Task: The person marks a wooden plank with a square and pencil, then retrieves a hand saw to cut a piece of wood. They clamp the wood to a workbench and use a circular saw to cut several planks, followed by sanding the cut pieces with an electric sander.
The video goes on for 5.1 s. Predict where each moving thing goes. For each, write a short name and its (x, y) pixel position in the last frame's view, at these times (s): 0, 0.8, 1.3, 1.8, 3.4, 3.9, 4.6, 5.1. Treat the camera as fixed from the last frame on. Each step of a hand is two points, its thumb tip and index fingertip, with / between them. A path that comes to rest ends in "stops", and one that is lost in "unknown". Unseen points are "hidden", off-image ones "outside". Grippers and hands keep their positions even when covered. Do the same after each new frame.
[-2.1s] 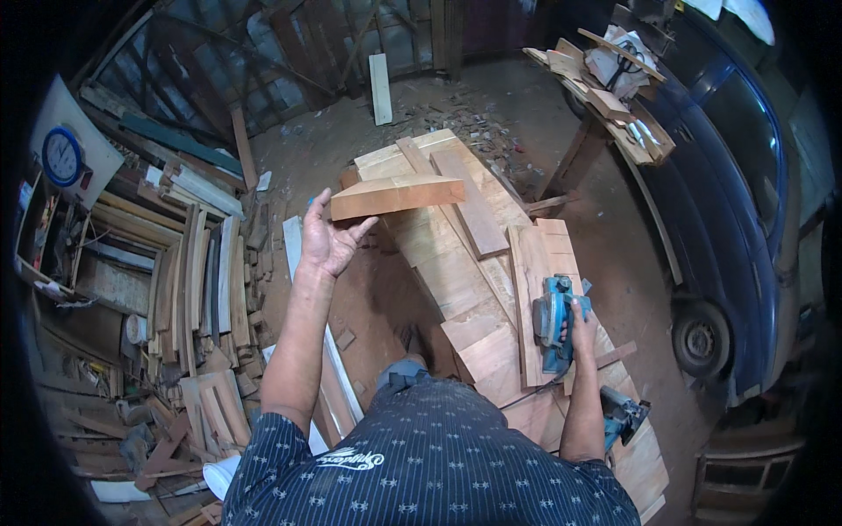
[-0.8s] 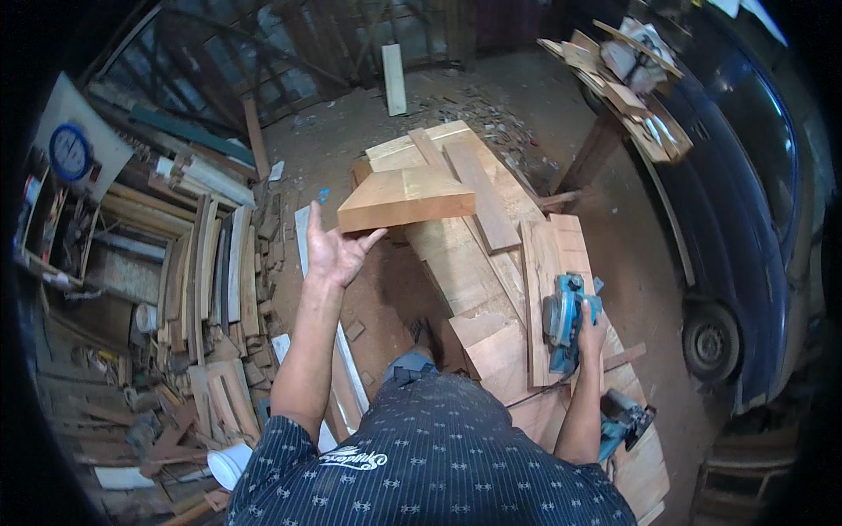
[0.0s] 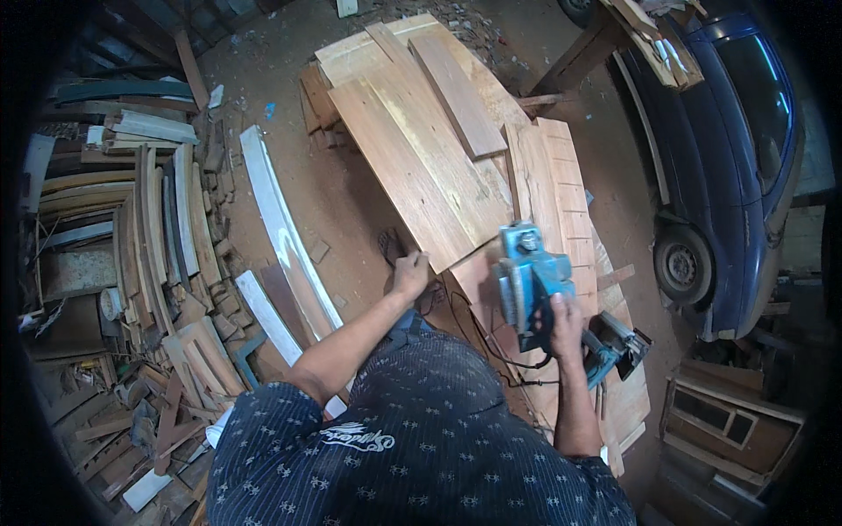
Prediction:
blue electric planer: (529, 287) (437, 250) (404, 187) (360, 112) (421, 211) (471, 297) (415, 203) (371, 130)
left hand: (420, 252)/(424, 254) (340, 287)/(345, 288) (444, 282)/(438, 286) (448, 277)/(440, 282) (378, 162)/(371, 151) (451, 262)/(449, 243) (440, 291)/(435, 292) (448, 268)/(429, 269)
right hand: (555, 293)/(544, 300) (441, 246)/(439, 257) (394, 158)/(396, 178) (342, 73)/(347, 94) (414, 186)/(416, 207) (476, 297)/(471, 306) (406, 178)/(411, 199) (356, 92)/(363, 117)

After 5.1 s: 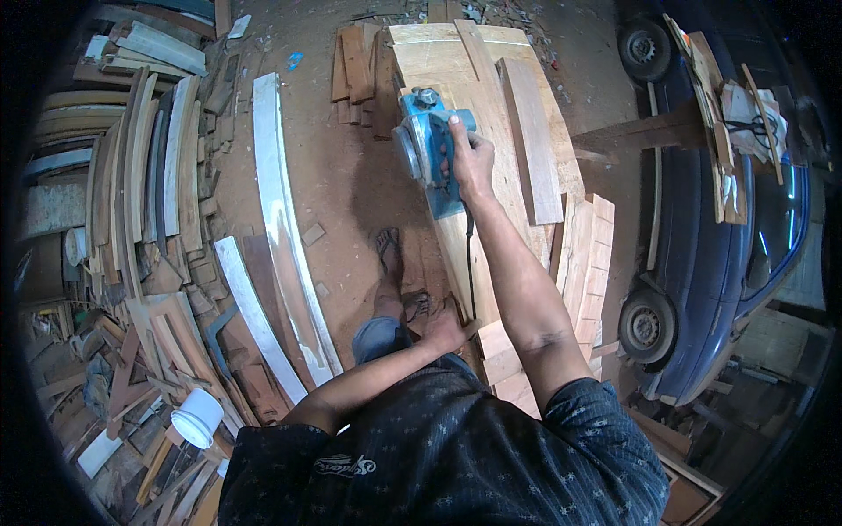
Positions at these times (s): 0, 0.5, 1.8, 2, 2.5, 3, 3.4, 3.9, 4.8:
blue electric planer: (432, 147) (421, 102) (466, 260) (476, 306) (490, 360) (562, 318) (570, 257) stops
try square with red-labelled handle: hidden hidden hidden hidden (609, 283) (609, 283) (609, 283) (609, 283) (649, 356)
left hand: (476, 326)/(452, 316) (462, 301)/(432, 272) outside outside outside outside (333, 425)/(401, 369) (324, 335)/(319, 329) (536, 370)/(561, 361)
right hand: (454, 120)/(446, 147) (439, 64)/(431, 92) (488, 254)/(477, 266) (498, 310)/(486, 318) (510, 375)/(500, 372) (585, 321)/(577, 316) (595, 244)/(584, 244) (600, 282)/(597, 286) (660, 364)/(658, 366)

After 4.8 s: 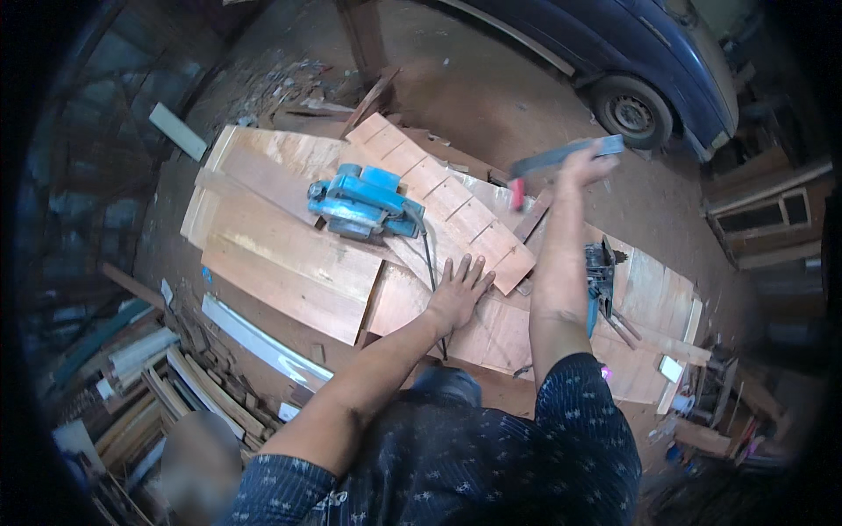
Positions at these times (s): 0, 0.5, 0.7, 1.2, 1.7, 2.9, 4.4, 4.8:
wide wooden plank: (289, 270) (289, 270) (289, 270) (289, 270) (289, 270) (294, 258) (288, 262) (244, 328)
try square with red-labelled handle: (553, 160) (327, 227) (277, 310) (254, 299) (221, 312) (226, 257) (305, 269) (282, 274)
left hand: (476, 302)/(492, 270) (389, 320)/(365, 295) (324, 311)/(284, 299) (267, 293)/(282, 291) (251, 308)/(235, 292) (230, 282)/(231, 278) (325, 331)/(339, 326) (267, 417)/(258, 414)
right hand: (603, 141)/(606, 145) (425, 183)/(424, 189) (379, 222)/(375, 229) (340, 303)/(349, 289) (238, 320)/(241, 306) (351, 287)/(360, 280) (361, 280)/(367, 271) (343, 295)/(342, 288)

